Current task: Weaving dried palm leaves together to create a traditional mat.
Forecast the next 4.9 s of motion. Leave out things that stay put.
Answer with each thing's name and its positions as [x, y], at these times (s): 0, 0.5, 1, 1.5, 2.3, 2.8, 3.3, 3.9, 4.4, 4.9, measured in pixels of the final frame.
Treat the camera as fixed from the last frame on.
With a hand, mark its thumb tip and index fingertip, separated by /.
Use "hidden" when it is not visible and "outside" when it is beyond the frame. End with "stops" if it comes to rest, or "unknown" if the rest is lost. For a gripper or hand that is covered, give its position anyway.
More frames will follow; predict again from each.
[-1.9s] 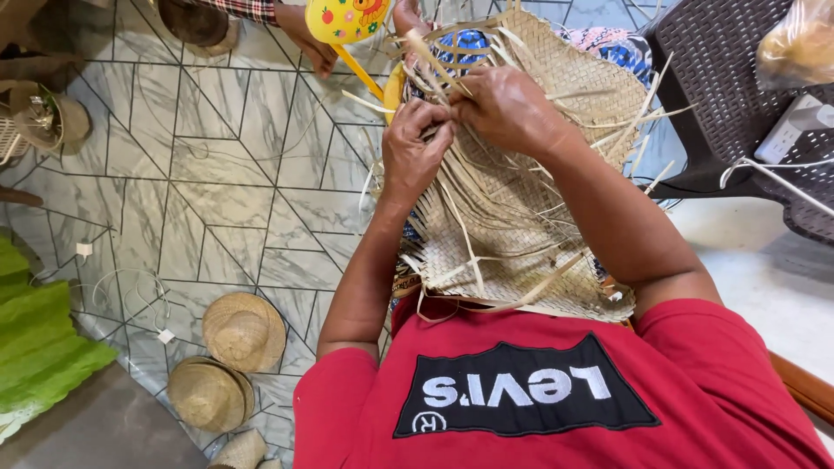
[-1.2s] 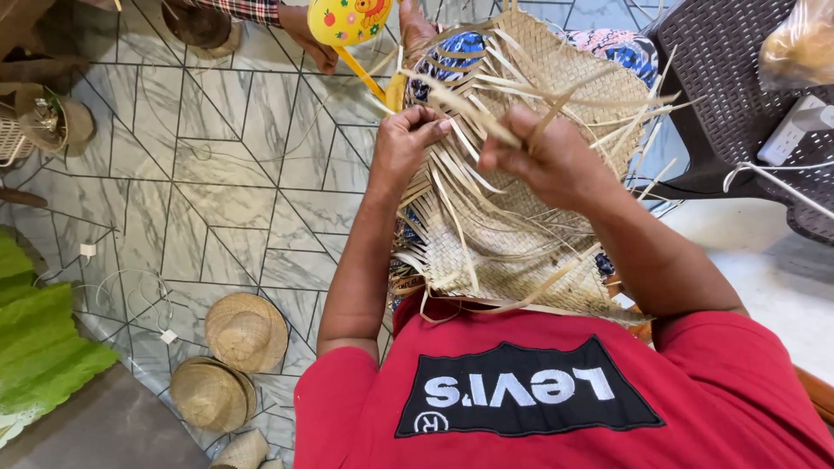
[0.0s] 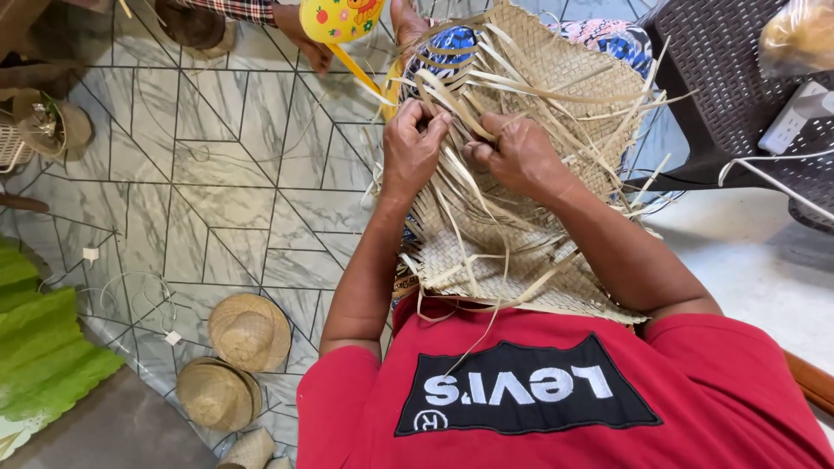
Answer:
left hand: [450, 118]/[436, 132] [453, 123]/[441, 129] [449, 112]/[430, 117] [458, 118]/[444, 112] [439, 57]/[428, 82] outside [317, 9]/[333, 10] [423, 133]/[423, 127] [433, 136]/[424, 128] [417, 120]/[413, 115]
right hand: [469, 155]/[481, 152] [442, 61]/[439, 70] [475, 126]/[480, 125] [631, 22]/outside [443, 181]/[457, 151] [445, 180]/[454, 153] [442, 182]/[454, 152] [449, 182]/[451, 149] [473, 128]/[468, 118] [466, 125]/[456, 113]

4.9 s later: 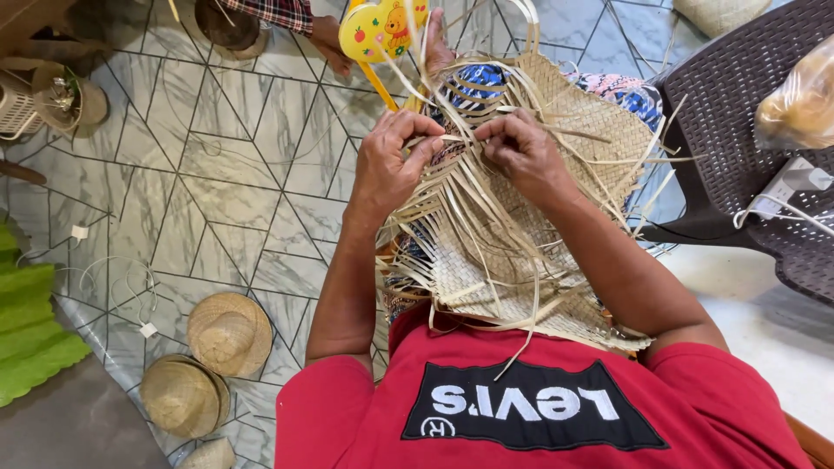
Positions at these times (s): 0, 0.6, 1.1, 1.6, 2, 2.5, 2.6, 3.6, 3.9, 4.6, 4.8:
left hand: [443, 141]/[440, 136] [426, 110]/[421, 96] [484, 194]/[467, 180] [538, 232]/[532, 209] [461, 118]/[452, 75] [486, 158]/[450, 165] [483, 152]/[450, 154] [489, 150]/[469, 147] [493, 121]/[465, 114] [71, 215]/[41, 165] [146, 204]/[48, 226]
right hand: [484, 153]/[476, 140] [480, 147]/[471, 142] [482, 139]/[476, 136] [486, 138]/[477, 135] [486, 142]/[487, 138] [488, 142]/[483, 135] [490, 142]/[485, 137] [490, 140]/[485, 137] [491, 141]/[493, 143] [485, 136]/[487, 136] [484, 135]/[487, 134]

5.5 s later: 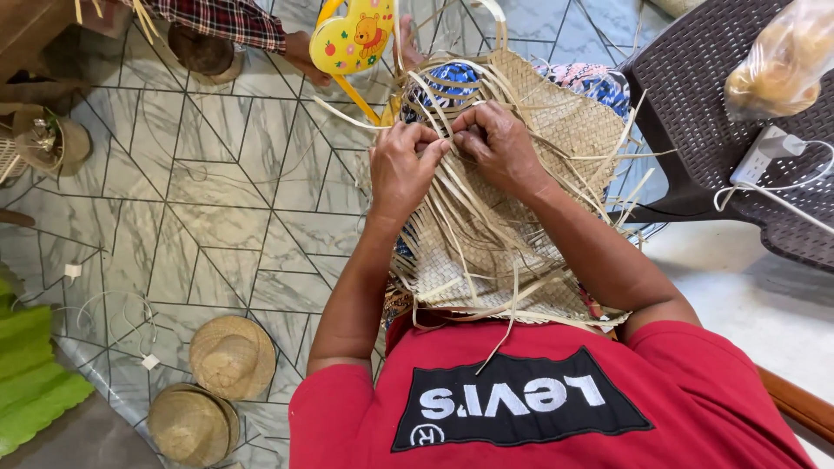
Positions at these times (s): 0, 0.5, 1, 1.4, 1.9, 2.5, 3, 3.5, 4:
left hand: [448, 141]/[434, 146] [432, 146]/[429, 148] [430, 145]/[431, 147] [425, 146]/[425, 150] [429, 139]/[428, 142] stops
right hand: [460, 137]/[457, 128] [522, 159]/[513, 158] [516, 128]/[506, 136] [430, 125]/[439, 119] [441, 153]/[441, 155] [448, 153]/[471, 154] [448, 109]/[450, 125] [446, 109]/[446, 111] [439, 119]/[449, 127]

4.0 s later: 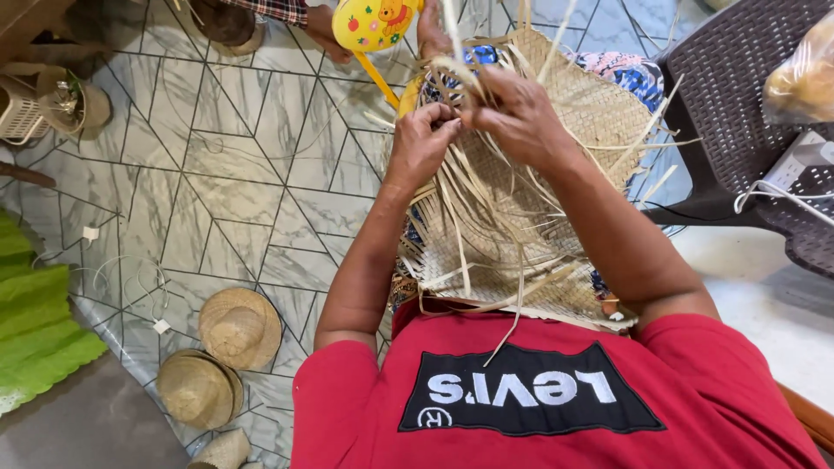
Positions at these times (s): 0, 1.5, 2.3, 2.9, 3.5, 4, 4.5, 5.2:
left hand: [457, 126]/[459, 123] [470, 128]/[461, 137] [460, 126]/[449, 129] [470, 126]/[459, 116] [467, 126]/[462, 123] [465, 130]/[458, 128] [476, 123]/[460, 132] unknown
right hand: [465, 105]/[475, 113] [479, 152]/[492, 155] [485, 124]/[495, 128] [482, 162]/[501, 151] [533, 207]/[548, 154] [444, 198]/[464, 167] [444, 197]/[462, 170] [450, 196]/[470, 166]

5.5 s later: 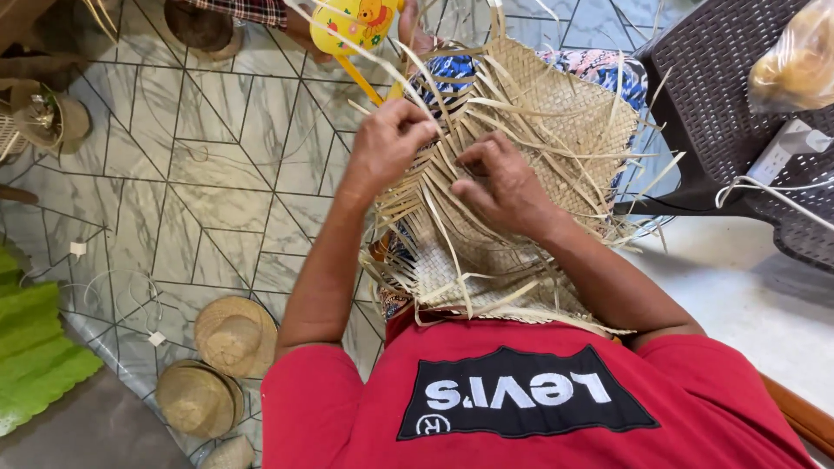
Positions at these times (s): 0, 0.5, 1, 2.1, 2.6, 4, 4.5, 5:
left hand: [427, 125]/[424, 123] [434, 137]/[425, 113] [434, 135]/[423, 113] [457, 148]/[461, 141] [457, 136]/[453, 120] [442, 137]/[435, 132] [429, 136]/[424, 134] [418, 146]/[415, 151]
right hand: [451, 188]/[460, 164] [469, 127]/[464, 122] [458, 137]/[454, 133] [465, 123]/[462, 119] [468, 129]/[465, 124] [468, 142]/[463, 123] [492, 204]/[496, 178] [471, 326]/[453, 300]

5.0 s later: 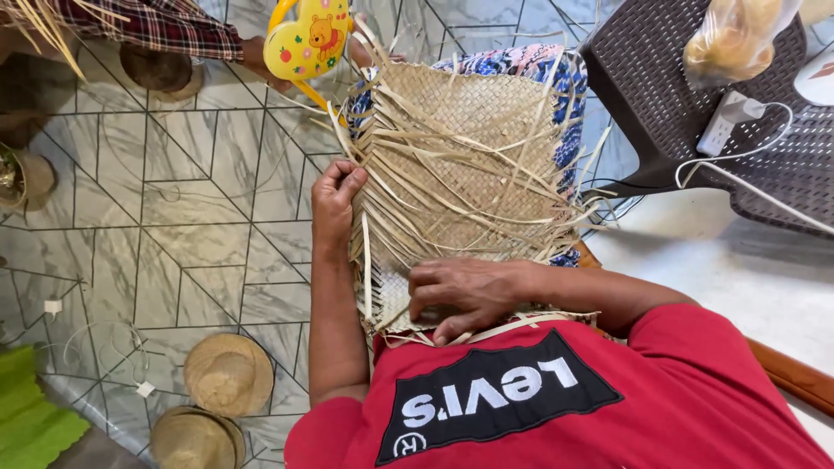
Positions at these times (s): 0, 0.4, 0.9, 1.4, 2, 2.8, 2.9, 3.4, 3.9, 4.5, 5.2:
woven palm leaf mat: [463, 195] [462, 196] [465, 199] [462, 200] [464, 192] [469, 187] [473, 189] [496, 210] [473, 194] [475, 194] [469, 199]
left hand: [364, 168]/[363, 173] [369, 176]/[367, 182] [370, 182]/[368, 188] [359, 189]/[356, 194] [372, 183]/[369, 187] [382, 158]/[378, 157] [386, 158]/[382, 157] [386, 148]/[382, 147] [383, 174]/[376, 171] [373, 174]/[370, 166] [367, 178]/[364, 171]
right hand: [436, 340]/[417, 316] [438, 334]/[421, 310] [440, 334]/[425, 309] [443, 326]/[442, 306] [447, 276]/[445, 272] [440, 282]/[446, 278] [450, 290]/[457, 285] [474, 332]/[449, 340] [437, 211]/[448, 206] [411, 201]/[397, 211] [351, 166]/[347, 152]

